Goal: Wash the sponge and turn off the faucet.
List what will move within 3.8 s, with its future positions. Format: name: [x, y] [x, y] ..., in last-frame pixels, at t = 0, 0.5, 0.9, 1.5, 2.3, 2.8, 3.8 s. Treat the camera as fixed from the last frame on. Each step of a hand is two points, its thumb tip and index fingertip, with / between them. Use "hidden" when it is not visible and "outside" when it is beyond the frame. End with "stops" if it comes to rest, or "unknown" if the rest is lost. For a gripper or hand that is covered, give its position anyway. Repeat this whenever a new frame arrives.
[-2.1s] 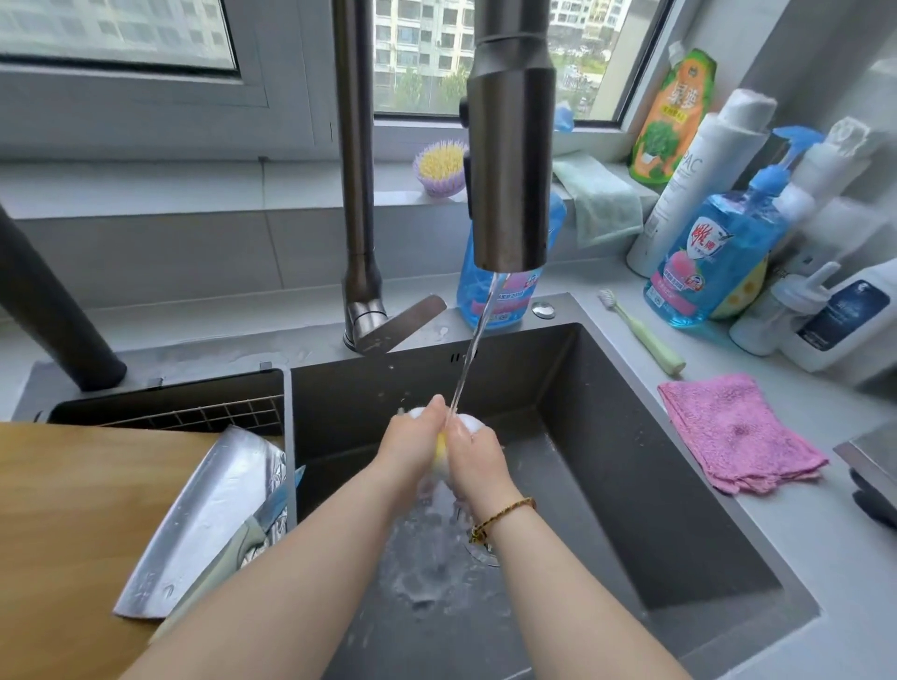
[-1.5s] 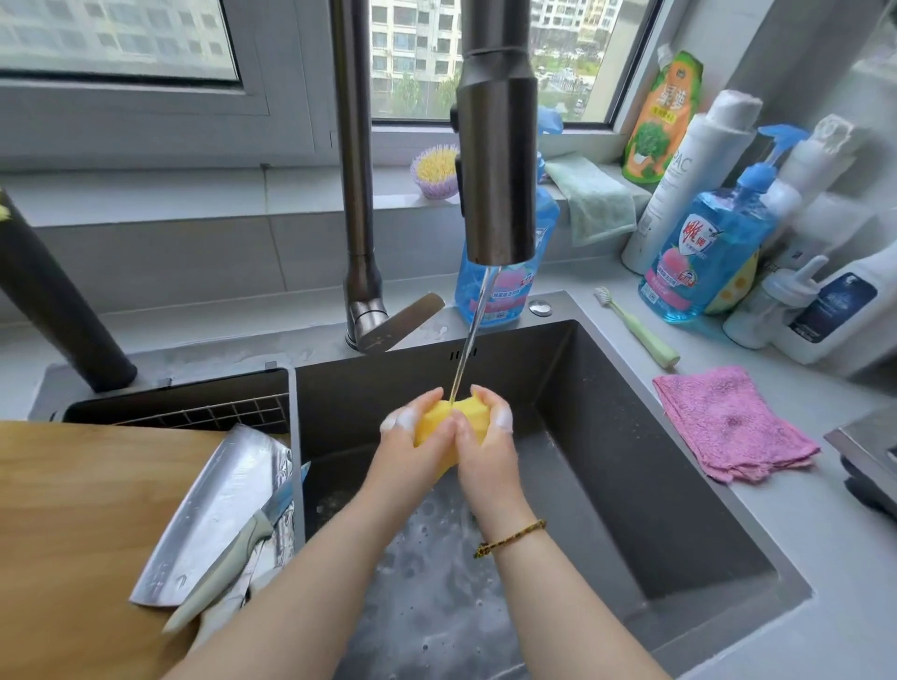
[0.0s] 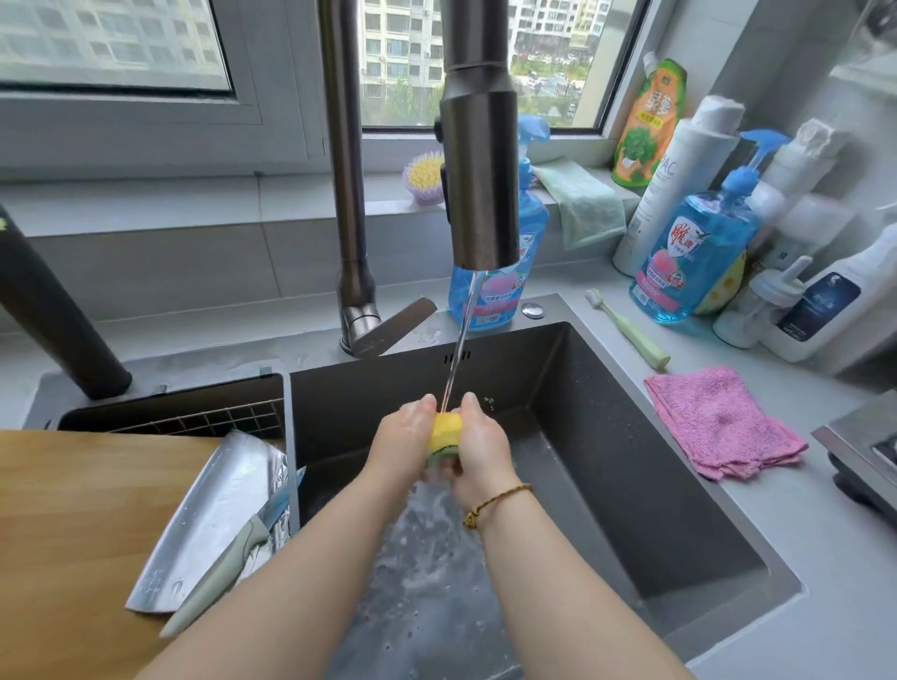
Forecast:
yellow sponge: [446, 433] [448, 432] [450, 430] [442, 445] [449, 411] [448, 424] [390, 487]
left hand: [421, 385]/[442, 405] [415, 376]/[436, 419] [442, 388]/[451, 395] [429, 398]/[450, 412] [461, 398]/[451, 384] [426, 366]/[451, 400] [399, 449]/[417, 487]
right hand: [460, 393]/[442, 414] [429, 381]/[415, 413] [479, 389]/[452, 404] [473, 408]/[442, 421] [472, 385]/[469, 387] [482, 390]/[457, 405] [428, 452]/[421, 489]

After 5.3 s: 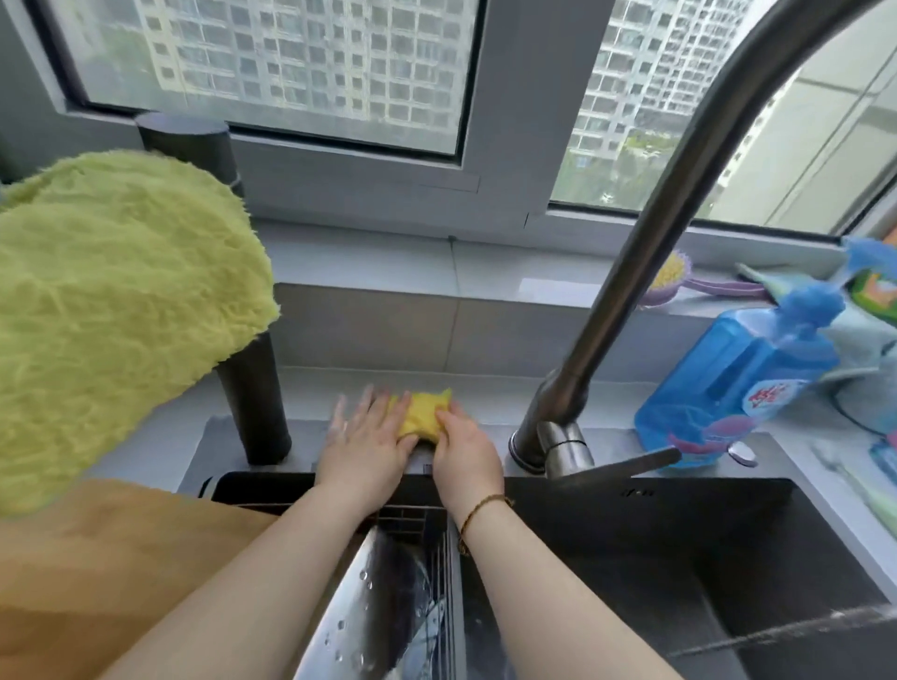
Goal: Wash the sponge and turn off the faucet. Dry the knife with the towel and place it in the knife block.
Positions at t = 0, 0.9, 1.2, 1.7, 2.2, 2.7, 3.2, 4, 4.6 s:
faucet lever handle: [617, 468] [617, 468] [617, 468] [617, 468] [641, 492] [684, 539] stops
yellow towel: [112, 301] [112, 301] [112, 301] [112, 301] [112, 301] [112, 301] [112, 301] [230, 224] [446, 579]
left hand: [412, 420]/[404, 370] [772, 677]/[749, 662] [717, 572]/[738, 672] [607, 622]/outside outside/[481, 609] outside/[526, 596] outside outside unknown
right hand: [444, 426]/[435, 399] [787, 655]/outside outside [684, 635]/[682, 675] [592, 541]/[627, 454] [626, 569]/[633, 483] [488, 609]/[510, 500] [174, 271]/[140, 176] outside

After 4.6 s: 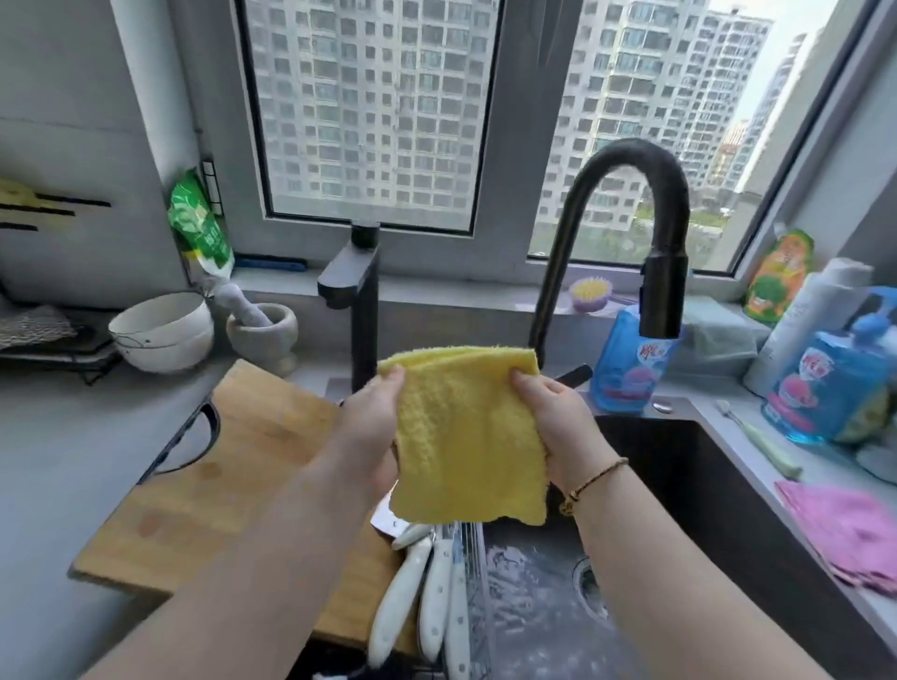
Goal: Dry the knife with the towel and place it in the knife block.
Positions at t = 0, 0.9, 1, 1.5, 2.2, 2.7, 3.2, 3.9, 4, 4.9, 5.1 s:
yellow towel: [467, 435] [535, 498] [524, 500] [492, 518] [501, 521] [474, 459] [517, 419] [499, 449] [528, 440] [389, 487] [329, 482]
small paring knife with cream handle: [415, 533] [415, 533] [415, 533] [415, 533] [434, 515] [432, 474] [466, 463] [460, 470] [464, 467] [355, 489] [283, 501]
left hand: [397, 362]/[429, 374] [488, 419]/[561, 443] [474, 417]/[549, 441] [407, 459]/[434, 481] [431, 518]/[409, 514] [430, 462]/[432, 492] [445, 469]/[453, 492] [455, 486]/[454, 466] [458, 486]/[456, 466] [371, 484]/[374, 459] [321, 516]/[311, 474]
right hand: [506, 368]/[500, 382] [513, 505]/[542, 437] [505, 488]/[524, 435] [478, 492]/[487, 471] [493, 495]/[501, 474] [482, 485]/[470, 435] [537, 432]/[517, 392] [514, 484]/[502, 433] [547, 457]/[535, 413] [377, 534]/[383, 451] [313, 510]/[316, 462]

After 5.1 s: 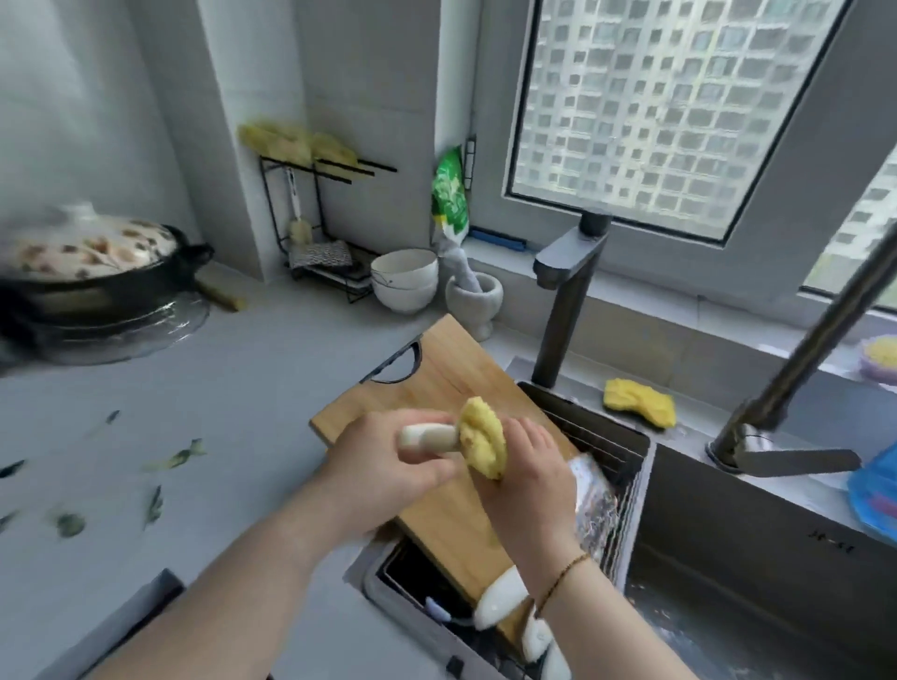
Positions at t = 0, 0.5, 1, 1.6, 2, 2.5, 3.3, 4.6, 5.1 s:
yellow towel: [482, 439] [131, 476] outside outside outside outside outside [165, 474] [579, 610]
small paring knife with cream handle: [442, 437] outside outside outside outside outside outside hidden hidden
left hand: [469, 461]/[472, 421] [44, 434]/[6, 440] outside outside outside outside outside [58, 368]/[46, 370] [480, 525]/[474, 519]
right hand: [462, 456]/[477, 415] [90, 450]/[64, 403] outside outside outside outside outside [167, 422]/[163, 421] [572, 540]/[570, 557]

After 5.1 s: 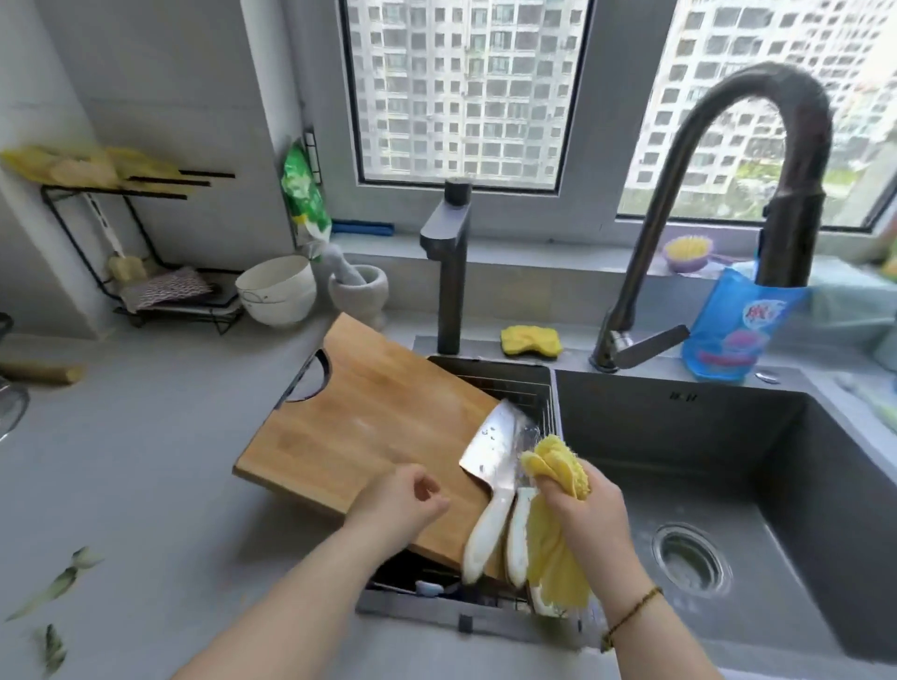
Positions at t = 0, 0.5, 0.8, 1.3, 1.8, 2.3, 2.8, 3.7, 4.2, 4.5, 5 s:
yellow towel: [555, 519] [577, 507] [576, 506] [574, 507] [582, 505] [510, 385] [502, 390] [568, 427] [533, 371] [607, 391] [510, 373]
cleaver with white riveted handle: [495, 456] [498, 450] [499, 447] [482, 435] [458, 413] [523, 401] [529, 388] [526, 378] [504, 387] [527, 383] [521, 341]
left hand: [450, 490]/[443, 488] [510, 536]/[482, 498] [497, 515]/[484, 497] [458, 486]/[453, 479] [438, 467]/[421, 458] [473, 484]/[474, 465] [475, 474]/[479, 461] [484, 422]/[465, 419] [474, 418]/[462, 406] [485, 431]/[468, 408] [469, 398]/[478, 429]
right hand: [532, 467]/[535, 481] [560, 463]/[566, 474] [563, 463]/[569, 460] [565, 473]/[574, 464] [576, 463]/[582, 453] [509, 404]/[507, 382] [498, 411]/[496, 389] [590, 379]/[598, 387] [529, 384]/[519, 374] [631, 349]/[625, 348] [495, 385]/[476, 355]

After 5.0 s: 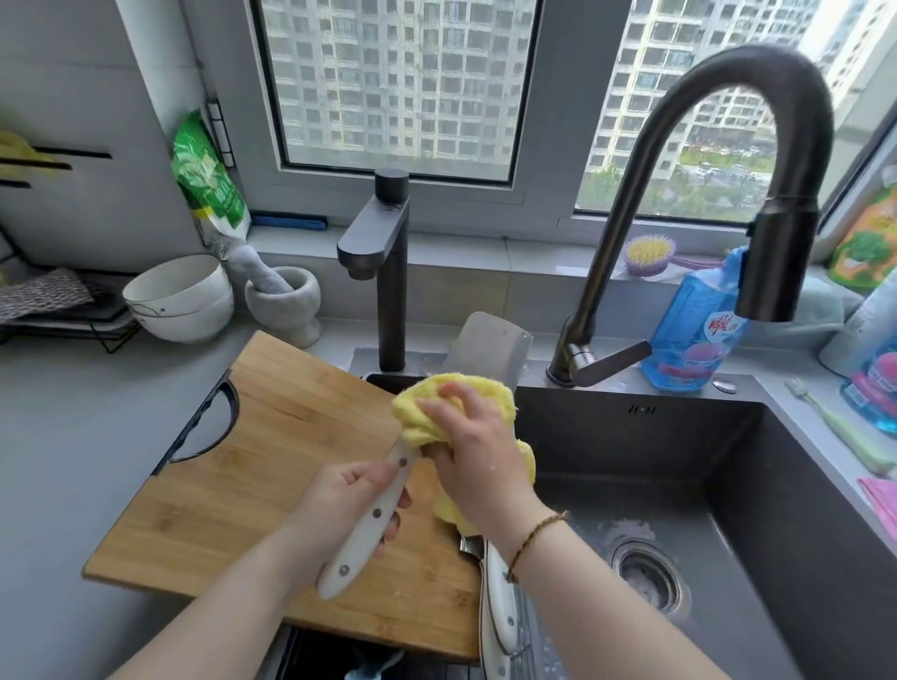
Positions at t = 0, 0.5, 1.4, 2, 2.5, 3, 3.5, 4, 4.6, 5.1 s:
yellow towel: [455, 416] [475, 388] [397, 475] [360, 513] [443, 482] [459, 482] [450, 444] [406, 483] [377, 546] [452, 476]
cleaver with white riveted handle: [469, 372] [458, 360] [426, 372] [428, 369] [444, 370] [411, 385] [406, 385] [395, 353] [372, 354] [360, 384]
left hand: [404, 454]/[415, 494] [404, 442]/[419, 479] [378, 412]/[391, 452] [378, 407]/[396, 452] [424, 462]/[427, 452] [424, 446]/[454, 484] [413, 427]/[438, 459] [409, 425]/[426, 443] [384, 415]/[407, 433] [361, 471]/[381, 497]
right hand: [437, 432]/[415, 395] [490, 398]/[467, 345] [424, 511]/[375, 483] [394, 549]/[342, 547] [408, 384]/[418, 409] [421, 415]/[436, 430] [426, 454]/[429, 430] [400, 567]/[363, 559] [383, 613]/[347, 581] [438, 397]/[439, 421]

